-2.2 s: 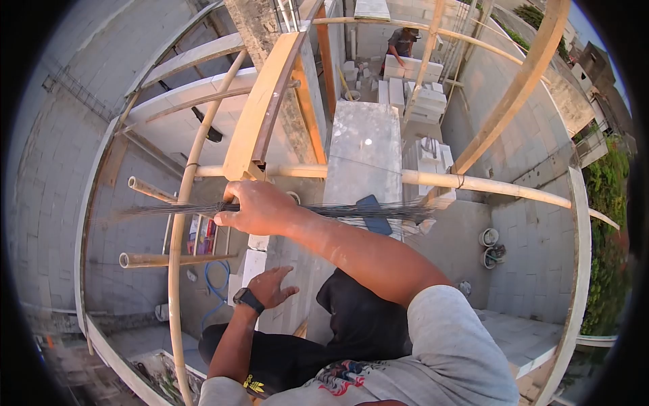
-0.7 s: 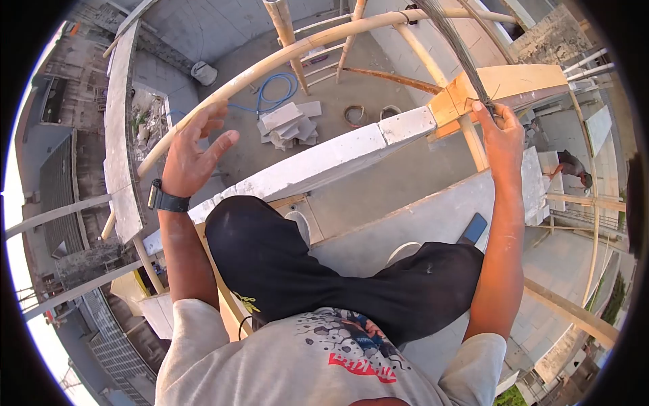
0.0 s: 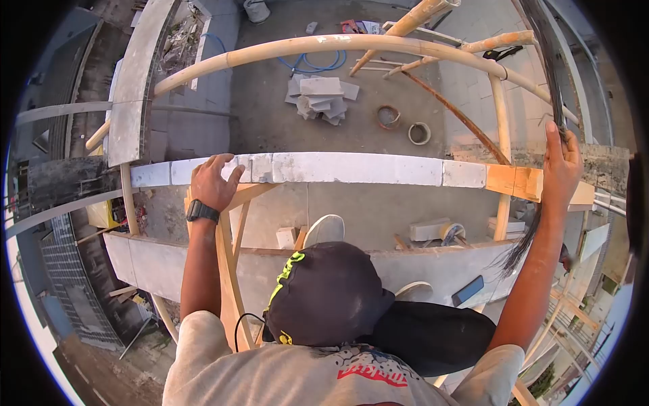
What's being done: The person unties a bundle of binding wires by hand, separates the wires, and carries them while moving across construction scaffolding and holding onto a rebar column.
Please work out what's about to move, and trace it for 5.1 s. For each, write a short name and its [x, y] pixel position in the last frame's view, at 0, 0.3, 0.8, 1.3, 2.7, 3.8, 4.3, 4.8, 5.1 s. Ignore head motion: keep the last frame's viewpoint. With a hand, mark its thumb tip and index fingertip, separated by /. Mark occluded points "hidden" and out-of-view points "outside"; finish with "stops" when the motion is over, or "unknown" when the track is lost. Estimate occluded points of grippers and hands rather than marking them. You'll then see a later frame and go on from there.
bundle of dark binding wires: [561, 132] [502, 10] [476, 3] [476, 5] [528, 209] [509, 169] [504, 161] [470, 129] [421, 93]
left hand: [239, 168]/[230, 158] [241, 168]/[229, 163] [240, 170]/[230, 166] [241, 174]/[231, 168] [480, 153]/[475, 146] [452, 22]/[461, 40] [447, 6]/[460, 23] outside/[400, 2] outside
right hand: [551, 124]/[551, 124] [479, 1]/[498, 7] outside/[477, 2] outside/[478, 2] [526, 243]/[537, 231] [525, 261]/[519, 252] [502, 275]/[500, 263] [486, 259]/[485, 250] [460, 249]/[465, 249]

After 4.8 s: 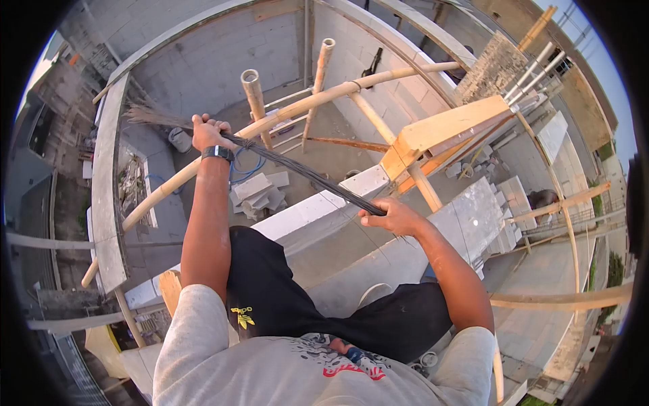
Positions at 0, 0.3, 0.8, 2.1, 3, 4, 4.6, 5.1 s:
bundle of dark binding wires: [266, 152] [230, 156] [203, 156] [174, 156] [189, 160] [191, 193] hidden hidden
left hand: [195, 115]/[203, 116] [174, 124]/[186, 125] [154, 133]/[166, 134] [133, 143]/[146, 143] [144, 144]/[157, 146] [72, 139]/[82, 165] unknown
right hand: [363, 223]/[367, 218] [341, 231]/[348, 228] [321, 205]/[336, 204] [318, 181]/[326, 192] [316, 181]/[335, 188] [352, 255]/[360, 244] [149, 364]/[160, 337] unknown

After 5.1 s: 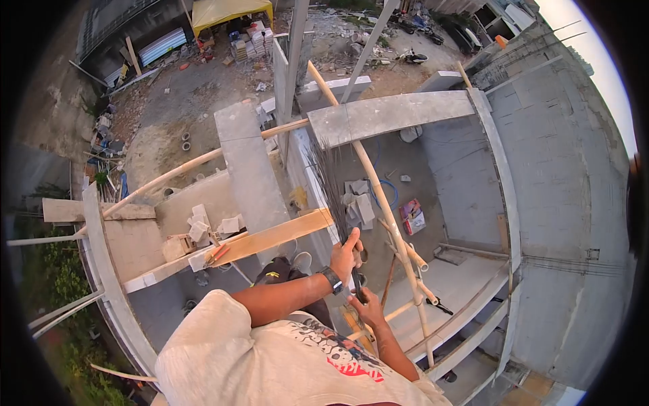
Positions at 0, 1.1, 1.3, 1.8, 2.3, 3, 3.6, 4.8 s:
bundle of dark binding wires: [348, 254] [388, 240] [386, 225] [385, 191] [364, 183] [371, 140] [383, 25] outside
left hand: [356, 228]/[358, 248] [292, 110]/[284, 107] [295, 48]/[283, 42] [326, 19]/[314, 16] [320, 20]/[312, 16] [320, 20]/[308, 20] [325, 32]/[318, 24] [324, 39]/[323, 27]
right hand: [348, 298]/[354, 292] [367, 251]/[365, 258] [363, 237]/[360, 244] [360, 207]/[360, 216] [347, 196]/[347, 205] [358, 141]/[355, 159] [372, 23]/[371, 29] outside

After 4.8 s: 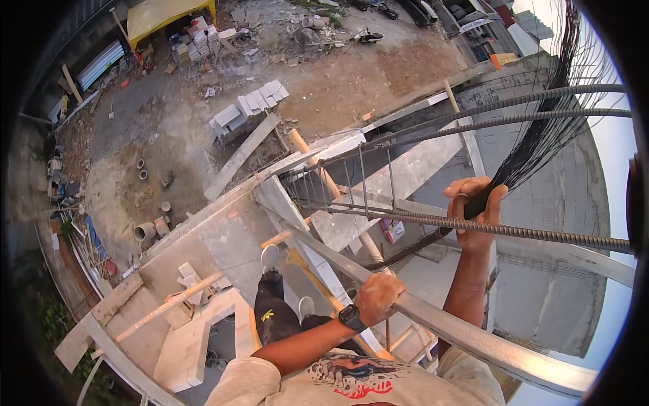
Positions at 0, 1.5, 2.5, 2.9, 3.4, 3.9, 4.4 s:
bundle of dark binding wires: [477, 205] [484, 218] [485, 211] [485, 210] [485, 208] [478, 200] [479, 187]
left hand: [400, 300]/[403, 289] [357, 163]/[350, 164] [354, 156]/[349, 163] [355, 157]/[349, 163] [369, 173]/[350, 163] [362, 205]/[347, 149] [364, 210]/[343, 152]
right hand: [503, 187]/[467, 190] [494, 202]/[478, 207] [499, 194]/[483, 201] [499, 191]/[483, 198] [499, 185]/[482, 194] [490, 177]/[474, 185] [491, 162]/[475, 171]

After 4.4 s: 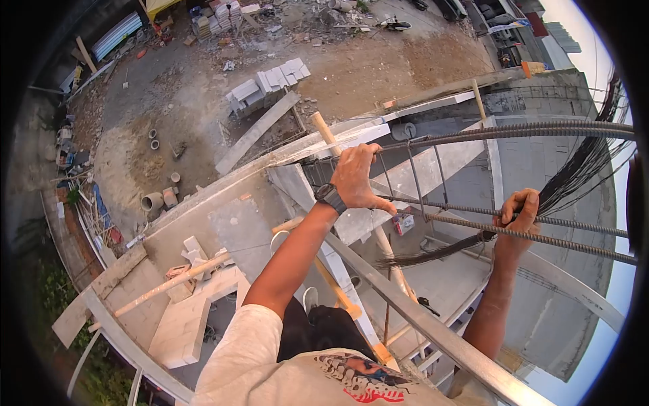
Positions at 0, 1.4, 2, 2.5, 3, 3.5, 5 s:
bundle of dark binding wires: [519, 215] [508, 194] [501, 212] [487, 190] [488, 190] [477, 208] [371, 319]
left hand: [394, 216]/[378, 149] [381, 164]/[365, 148] [370, 159]/[361, 148] [377, 170]/[376, 147] [391, 152]/[373, 150] [387, 152]/[372, 149] [386, 165]/[389, 144]
right hand: [535, 192]/[517, 198] [529, 167]/[507, 170] [507, 189]/[491, 190] [484, 174]/[474, 169] [485, 177]/[475, 174] [463, 202]/[463, 206] [361, 334]/[355, 336]

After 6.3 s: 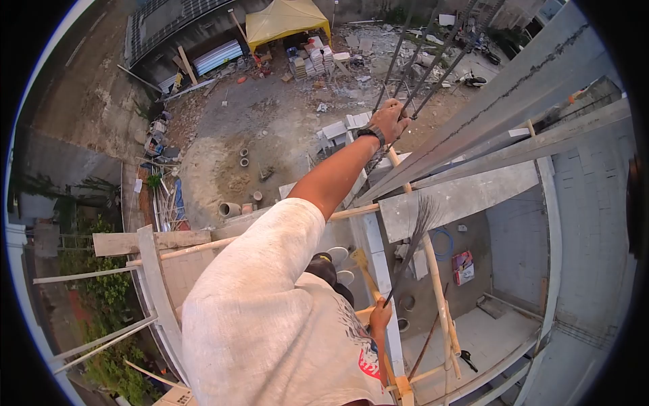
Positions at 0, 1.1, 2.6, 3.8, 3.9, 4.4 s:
bundle of dark binding wires: [401, 272] [412, 323] [359, 365] [323, 379] [322, 381] [322, 391]
left hand: [408, 123]/[402, 116] [402, 118]/[397, 113] [402, 294]/[403, 284] [407, 342]/[413, 328] [402, 339]/[408, 327] [379, 318]/[385, 311]
right hand: [381, 297]/[380, 301] [382, 336]/[376, 339] [339, 362]/[333, 361] [309, 364]/[304, 358] [309, 365]/[304, 360] [307, 379]/[303, 373]

